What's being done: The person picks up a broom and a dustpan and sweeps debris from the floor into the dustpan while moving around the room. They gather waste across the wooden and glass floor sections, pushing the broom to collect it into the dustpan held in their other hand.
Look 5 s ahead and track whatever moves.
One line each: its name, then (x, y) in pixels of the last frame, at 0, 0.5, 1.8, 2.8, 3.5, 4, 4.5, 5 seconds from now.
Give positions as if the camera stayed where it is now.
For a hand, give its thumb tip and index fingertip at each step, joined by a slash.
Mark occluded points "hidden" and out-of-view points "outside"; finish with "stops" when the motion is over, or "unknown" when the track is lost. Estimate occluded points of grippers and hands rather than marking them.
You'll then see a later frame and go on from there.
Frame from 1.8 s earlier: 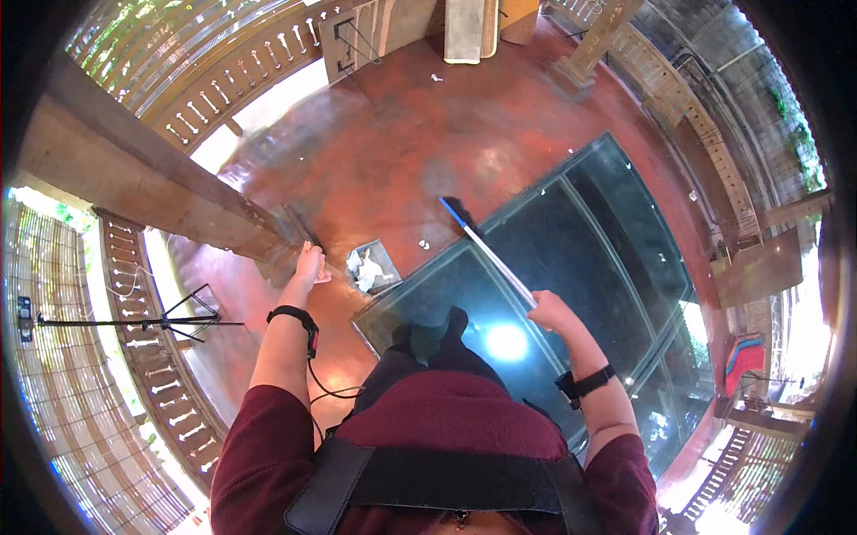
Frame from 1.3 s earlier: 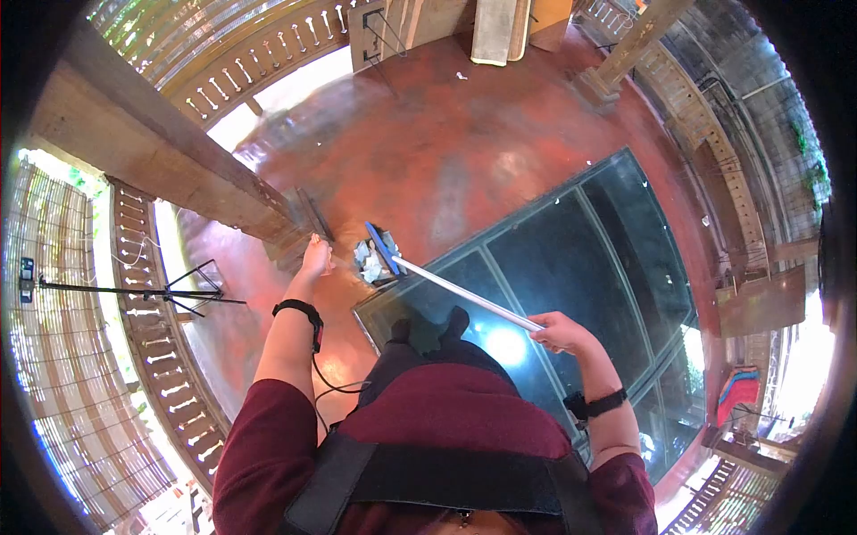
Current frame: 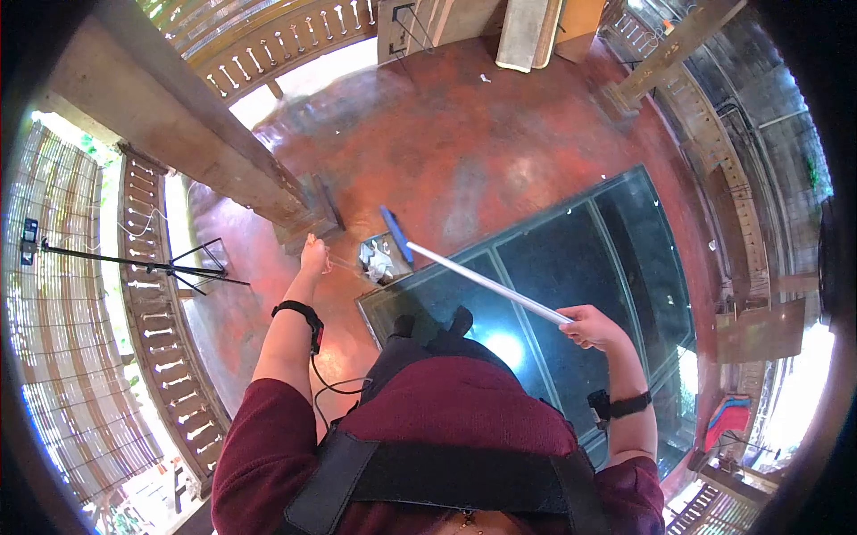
broom with blue head and white handle: (459, 269) (467, 259) (495, 156) (364, 60) (370, 40) (309, 50) (347, 45) (300, 51)
metal dustpan with wooden handle: (378, 261) (364, 266) (378, 168) (347, 121) (339, 101) (333, 94) stops
left hand: (320, 242)/(321, 238) (305, 251)/(308, 254) (317, 161)/(318, 166) (303, 128)/(303, 133) (303, 121)/(306, 122) (308, 115)/(310, 117) stops
right hand: (564, 329)/(555, 316) (527, 314)/(527, 306) (552, 205)/(549, 204) (415, 62)/(413, 63) (424, 18)/(427, 17) (351, 37)/(355, 37) (391, 11)/(393, 14) (335, 30)/(337, 32)

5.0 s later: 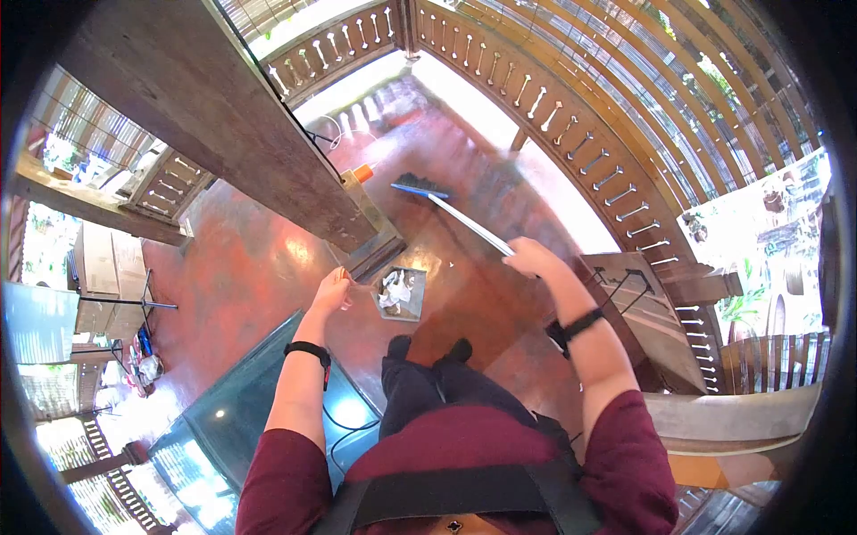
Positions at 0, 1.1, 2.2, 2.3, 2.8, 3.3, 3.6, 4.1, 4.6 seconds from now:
broom with blue head and white handle: (459, 217) (556, 251) (566, 270) (565, 262) (513, 316) (508, 258) (494, 294) (508, 337) (486, 340)
metal dustpan with wooden handle: (396, 294) (410, 304) (408, 307) (409, 309) (411, 305) (411, 307) (408, 309) (389, 323) (371, 329)
left hand: (347, 286)/(351, 281) (352, 285)/(356, 280) (351, 282)/(356, 279) (352, 281)/(356, 278) (356, 280)/(359, 275) (359, 277)/(361, 273) (357, 281)/(359, 279) (337, 294)/(337, 295) (326, 295)/(325, 293)
right hand: (510, 259)/(513, 259) (597, 323)/(596, 321) (608, 347)/(605, 341) (584, 336)/(588, 331) (555, 386)/(553, 377) (542, 321)/(542, 317) (539, 357)/(538, 351) (577, 418)/(574, 406) (501, 405)/(506, 401)

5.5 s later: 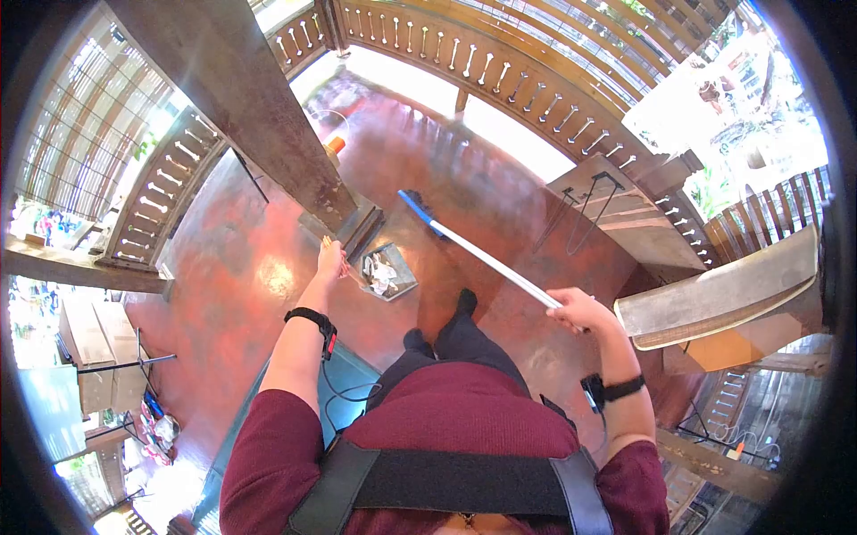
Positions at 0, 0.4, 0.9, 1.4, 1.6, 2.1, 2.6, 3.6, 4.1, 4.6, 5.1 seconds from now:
broom with blue head and white handle: (475, 250) (476, 277) (526, 335) (598, 347) (590, 364) (622, 380) (602, 370) (612, 343) (633, 362) (621, 375) (662, 366)
metal dustpan with wooden handle: (383, 273) (385, 276) (420, 279) (491, 298) (504, 306) (525, 322) (532, 324) (535, 323) (538, 323) (541, 324) (568, 325)
left hand: (338, 244)/(336, 245) (343, 250)/(342, 251) (386, 244)/(385, 246) (449, 250)/(445, 249) (470, 264)/(464, 261) (509, 279)/(500, 274) (505, 282)/(502, 279) (517, 282)/(514, 277) (519, 277)/(516, 273) (523, 282)/(519, 277) (557, 280)/(549, 277)
right hand: (551, 315)/(544, 308) (523, 336)/(522, 325) (588, 417)/(584, 401) (587, 400)/(590, 399) (587, 416)/(587, 415) (631, 445)/(628, 436) (608, 421)/(610, 419) (623, 397)/(621, 391) (666, 419)/(659, 410) (632, 434)/(629, 425) (679, 428)/(675, 416)

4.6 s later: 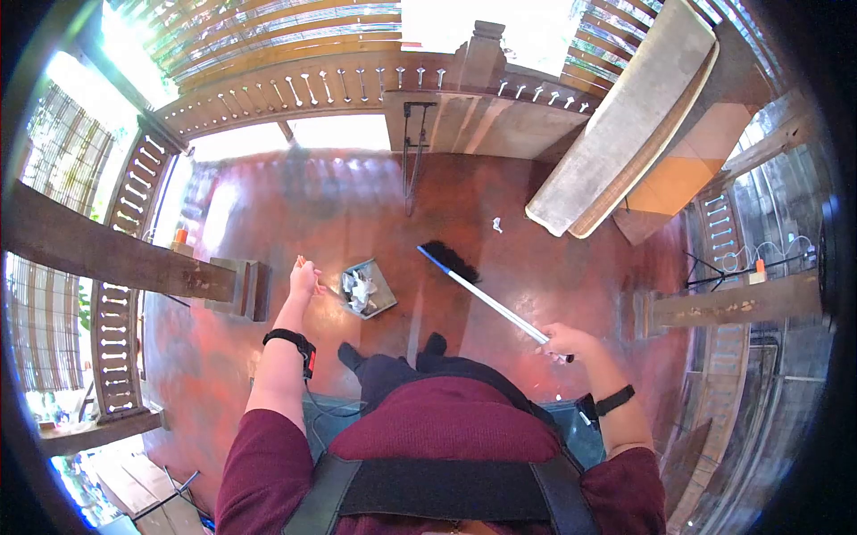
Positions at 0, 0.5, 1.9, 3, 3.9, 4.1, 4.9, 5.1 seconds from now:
broom with blue head and white handle: (477, 293) (529, 254) (490, 318) (450, 331) (441, 344) (462, 361) (602, 354) (601, 329)
metal dustpan with wooden handle: (363, 289) (391, 274) (417, 267) (399, 274) (403, 281) (420, 283) (519, 285) (530, 276)
left hand: (310, 264)/(311, 262) (340, 243)/(338, 244) (391, 231)/(387, 228) (389, 225)/(384, 224) (400, 232)/(398, 232) (419, 235)/(415, 234) (506, 229)/(503, 229) (522, 220)/(518, 218)
right hand: (539, 353)/(534, 342) (608, 315)/(600, 301) (526, 390)/(524, 377) (484, 417)/(484, 406) (456, 425)/(457, 415) (472, 451)/(478, 431) (582, 406)/(584, 406) (584, 372)/(585, 373)

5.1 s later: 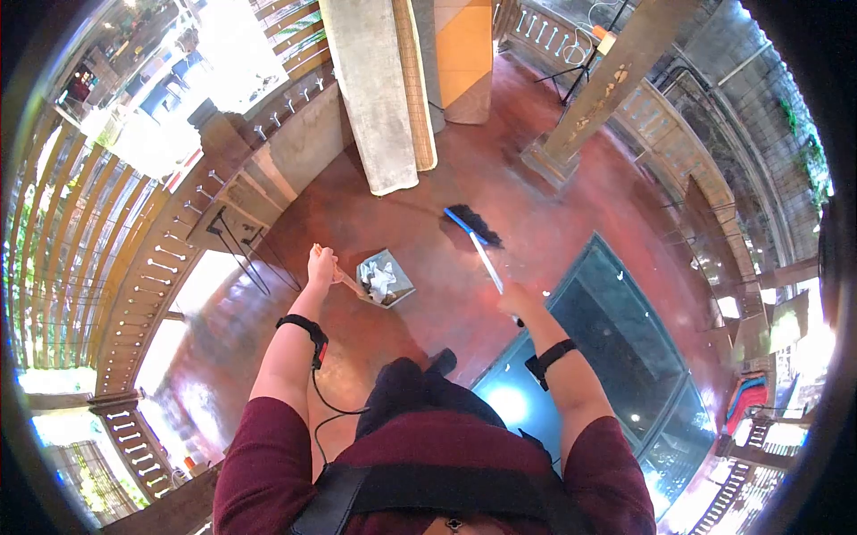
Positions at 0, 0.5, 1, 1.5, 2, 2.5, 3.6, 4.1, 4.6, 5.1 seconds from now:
broom with blue head and white handle: (483, 255) (438, 243) (454, 179) (425, 207) (530, 190) (551, 198) (530, 107) (514, 133) (550, 145) (518, 172)
metal dustpan with wooden handle: (380, 280) (371, 231) (367, 197) (368, 193) (408, 176) (476, 167) (475, 130) (470, 132) (466, 150) (467, 157)
left hand: (328, 250)/(326, 250) (323, 202)/(322, 203) (326, 170)/(325, 170) (333, 169)/(332, 168) (373, 148)/(371, 148) (441, 136)/(439, 138) (438, 115)/(434, 118) (430, 114)/(428, 117) (426, 127)/(424, 128) (436, 131)/(429, 130)
right hand: (503, 304)/(506, 301) (499, 292)/(495, 287) (471, 224)/(475, 225) (479, 257)/(478, 255) (571, 244)/(570, 245) (579, 250)/(579, 250) (553, 135)/(551, 136) (556, 173)/(551, 172) (600, 181)/(594, 180) (553, 221)/(550, 222)

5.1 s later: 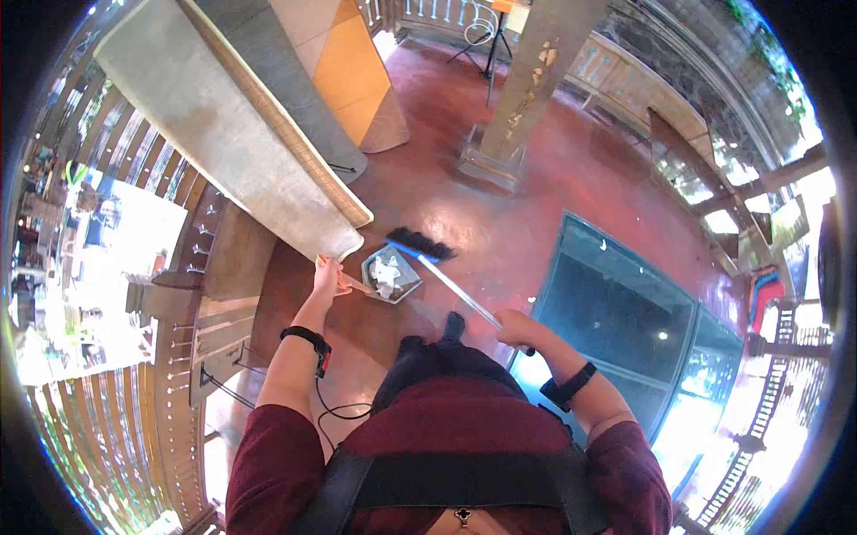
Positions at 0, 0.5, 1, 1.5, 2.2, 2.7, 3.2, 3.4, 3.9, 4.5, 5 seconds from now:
broom with blue head and white handle: (446, 281) (462, 323) (569, 366) (566, 373) (589, 375) (548, 368) (627, 377) (652, 378) (682, 336) (699, 282) (685, 278)
metal dustpan with wooden handle: (386, 274) (382, 286) (449, 293) (501, 305) (503, 307) (500, 309) (549, 316) (573, 312) (621, 280) (647, 236) (656, 234)
left hand: (340, 264)/(333, 259) (348, 267)/(342, 262) (416, 259)/(414, 259) (488, 266)/(482, 263) (482, 260)/(477, 260) (479, 265)/(475, 265) (522, 273)/(518, 273) (545, 272)/(540, 272) (606, 240)/(601, 242) (636, 201)/(632, 205) (651, 199)/(644, 204)
right hand: (499, 334)/(497, 329) (527, 411)/(527, 385) (562, 436)/(567, 427) (556, 435)/(558, 426) (600, 448)/(604, 427) (561, 434)/(559, 418) (631, 454)/(635, 436) (644, 442)/(649, 429) (681, 378)/(681, 370) (695, 314)/(693, 317) (694, 334)/(692, 326)

